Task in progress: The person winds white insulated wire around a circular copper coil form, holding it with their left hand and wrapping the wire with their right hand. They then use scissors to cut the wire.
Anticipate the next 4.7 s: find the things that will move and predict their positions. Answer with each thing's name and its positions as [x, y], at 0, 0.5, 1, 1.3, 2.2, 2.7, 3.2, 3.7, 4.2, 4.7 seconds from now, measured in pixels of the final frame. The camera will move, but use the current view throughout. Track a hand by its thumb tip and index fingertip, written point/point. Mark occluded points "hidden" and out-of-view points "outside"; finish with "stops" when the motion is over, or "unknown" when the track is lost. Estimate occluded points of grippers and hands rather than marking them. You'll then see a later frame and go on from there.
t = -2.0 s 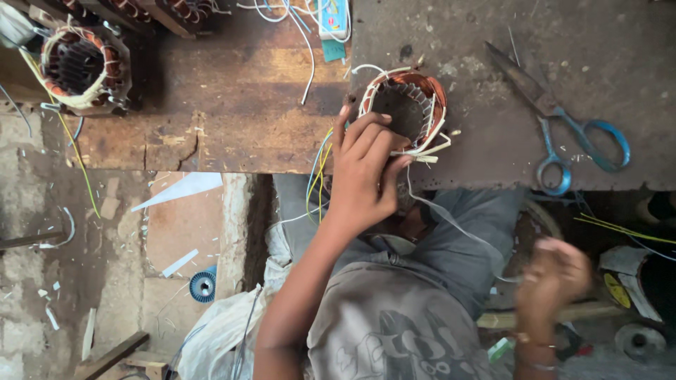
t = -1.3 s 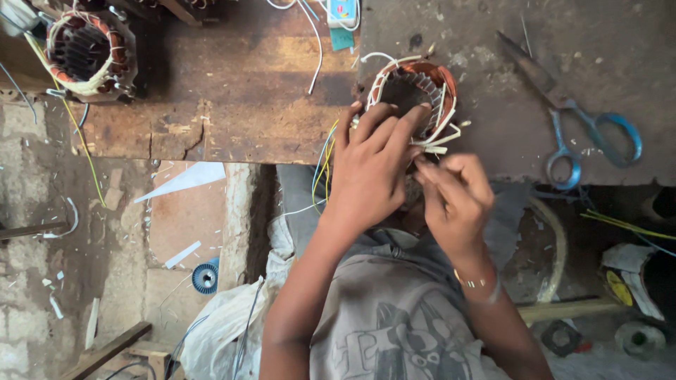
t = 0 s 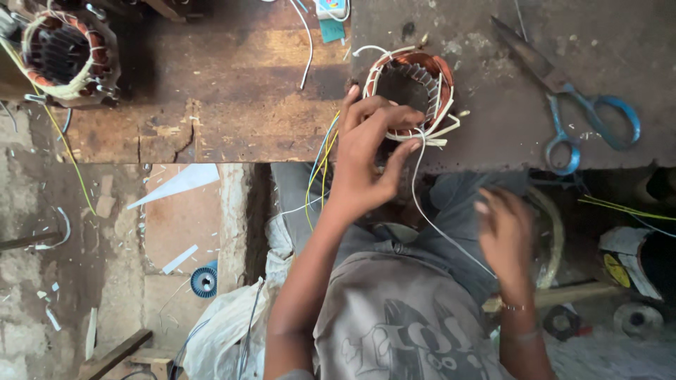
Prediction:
copper-wound stator coil with lead wires: [409, 95] [404, 99] [398, 96] [394, 97] [401, 99] [399, 97] [405, 96] [401, 96] [398, 99] [398, 92]
white binding wire: [431, 220] [436, 126] [434, 118] [436, 111] [414, 181] [469, 172] [433, 207] [418, 145] [448, 135] [459, 205]
left hand: [412, 148]/[414, 120] [422, 146]/[407, 125] [409, 152]/[394, 132] [398, 146]/[401, 144] [405, 153]/[399, 138] [408, 145]/[402, 134] [407, 145]/[405, 128] [405, 147]/[401, 92] [404, 142]/[395, 114] [405, 140]/[399, 123]
right hand: [481, 216]/[478, 206] [429, 51]/[417, 69] outside/[440, 19] outside/[437, 25] [414, 197]/[406, 193] [554, 197]/[548, 201] [499, 217]/[503, 217] [427, 151]/[434, 149] [516, 156]/[502, 159] [517, 249]/[518, 233]

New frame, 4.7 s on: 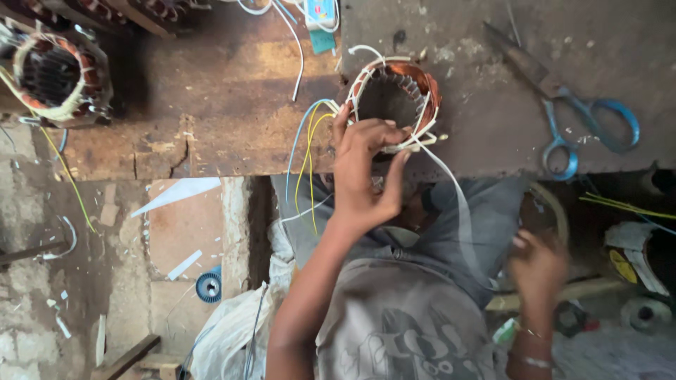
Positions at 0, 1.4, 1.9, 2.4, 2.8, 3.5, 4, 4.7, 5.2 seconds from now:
white binding wire: [462, 206] [410, 185] [419, 189] [445, 195] [432, 214] [430, 215] [412, 171] [416, 191] [419, 193]
left hand: [402, 151]/[394, 136] [402, 161]/[408, 142] [409, 163]/[409, 143] [412, 164]/[413, 143] [407, 163]/[408, 143] [408, 161]/[411, 142] [407, 163]/[414, 129] [404, 161]/[418, 152] [404, 159]/[405, 127]
right hand: [522, 250]/[522, 234] [440, 212]/[428, 219] [409, 239]/[411, 241] [456, 243]/[451, 237] [459, 262]/[452, 271] [490, 221]/[501, 221] [443, 170]/[448, 170] [423, 162]/[432, 163] [450, 190]/[462, 192]

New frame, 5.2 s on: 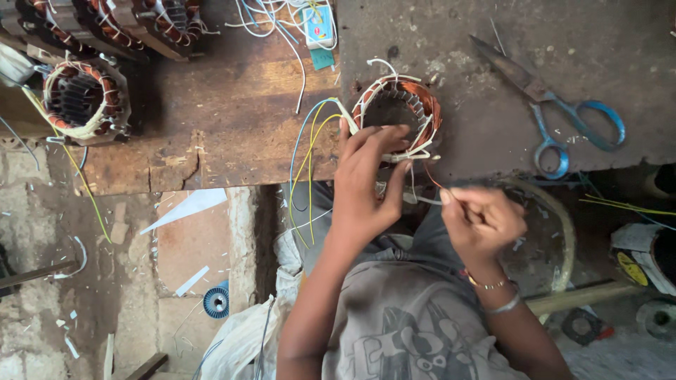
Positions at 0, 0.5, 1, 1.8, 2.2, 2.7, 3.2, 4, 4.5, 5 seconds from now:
white binding wire: [418, 196] [415, 189] [417, 187] [432, 204] [432, 172] [431, 216] [448, 161] [416, 197] [448, 204] [474, 193]
left hand: [402, 163]/[401, 133] [404, 165]/[407, 117] [403, 163]/[390, 116] [405, 167]/[393, 145] [404, 167]/[413, 155] [399, 168]/[407, 159] [391, 168]/[398, 161] [407, 161]/[401, 155] [414, 161]/[407, 148] [415, 168]/[408, 157]
right hand: [448, 192]/[459, 194] [433, 168]/[441, 172] [429, 155]/[442, 149] [420, 155]/[419, 135] [529, 181]/[513, 181] [474, 217]/[470, 206] [505, 157]/[487, 169] [417, 275]/[417, 277] [472, 237]/[463, 233] [566, 211]/[563, 212]

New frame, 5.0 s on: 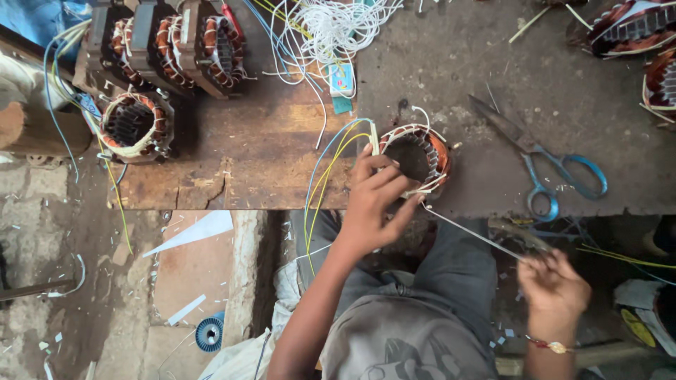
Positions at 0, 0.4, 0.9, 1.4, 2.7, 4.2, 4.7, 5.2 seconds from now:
white binding wire: [473, 233] [441, 260] [425, 234] [422, 224] [436, 225] [443, 219] [428, 169] [423, 198]
left hand: [419, 199]/[414, 189] [420, 199]/[418, 186] [416, 196]/[416, 170] [414, 196]/[411, 148] [413, 196]/[406, 159] [418, 200]/[422, 180] [428, 197]/[418, 190] [418, 199]/[416, 184]
right hand: [561, 255]/[558, 256] [517, 270]/[520, 270] [449, 233]/[459, 235] [433, 206]/[435, 200] [440, 170]/[442, 169] [448, 251]/[436, 241] [411, 110]/[405, 132] [441, 233]/[430, 241]

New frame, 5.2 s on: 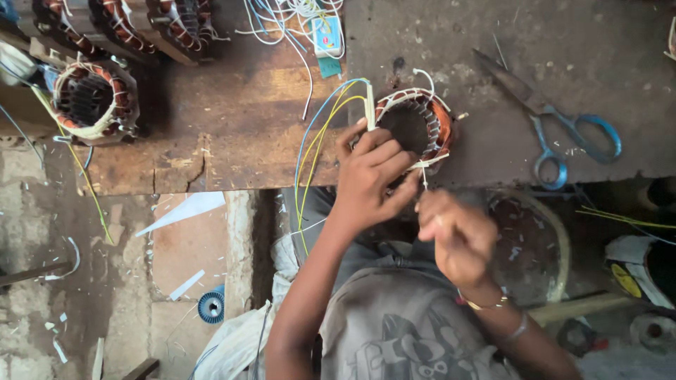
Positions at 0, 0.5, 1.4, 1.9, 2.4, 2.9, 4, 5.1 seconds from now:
white binding wire: [425, 179] [448, 201] [413, 205] [421, 194] [421, 187] [435, 238] [429, 206] [421, 206]
left hand: [418, 179]/[415, 163] [427, 177]/[417, 167] [427, 181]/[414, 169] [424, 181]/[432, 161] [416, 183]/[434, 161] [421, 176]/[432, 161] [423, 175]/[416, 130] [417, 170]/[411, 151]
right hand: [446, 219]/[432, 226] [465, 224]/[468, 217] [472, 221]/[468, 209] [446, 144]/[445, 137] [463, 191]/[445, 184] [510, 245]/[512, 240] [449, 171]/[454, 164] [423, 151]/[426, 146]

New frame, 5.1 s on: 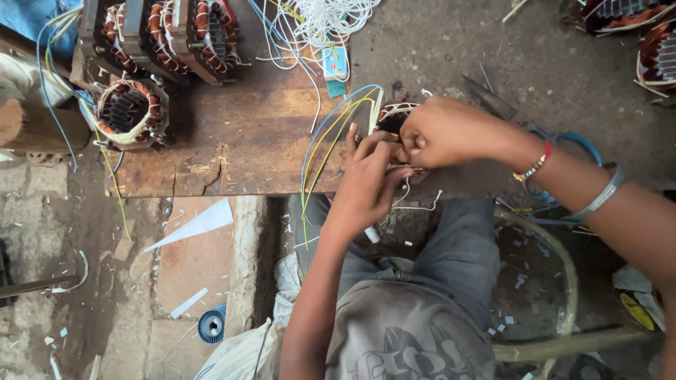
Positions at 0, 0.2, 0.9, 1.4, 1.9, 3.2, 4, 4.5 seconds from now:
white binding wire: [414, 207] [419, 194] [416, 229] [443, 192] [426, 155] [456, 203] [424, 209] [415, 190]
left hand: [409, 171]/[403, 154] [406, 171]/[410, 160] [401, 173]/[412, 165] [403, 176]/[415, 167] [394, 184]/[417, 164] [412, 180]/[413, 163] [413, 176]/[418, 152] [412, 178]/[414, 136]
right hand: [415, 156]/[418, 153] [480, 58]/[483, 68] [433, 239]/[430, 238] [458, 215]/[442, 215] [400, 89]/[398, 110] [513, 220]/[508, 218] [449, 209]/[453, 210] [432, 187]/[437, 189]

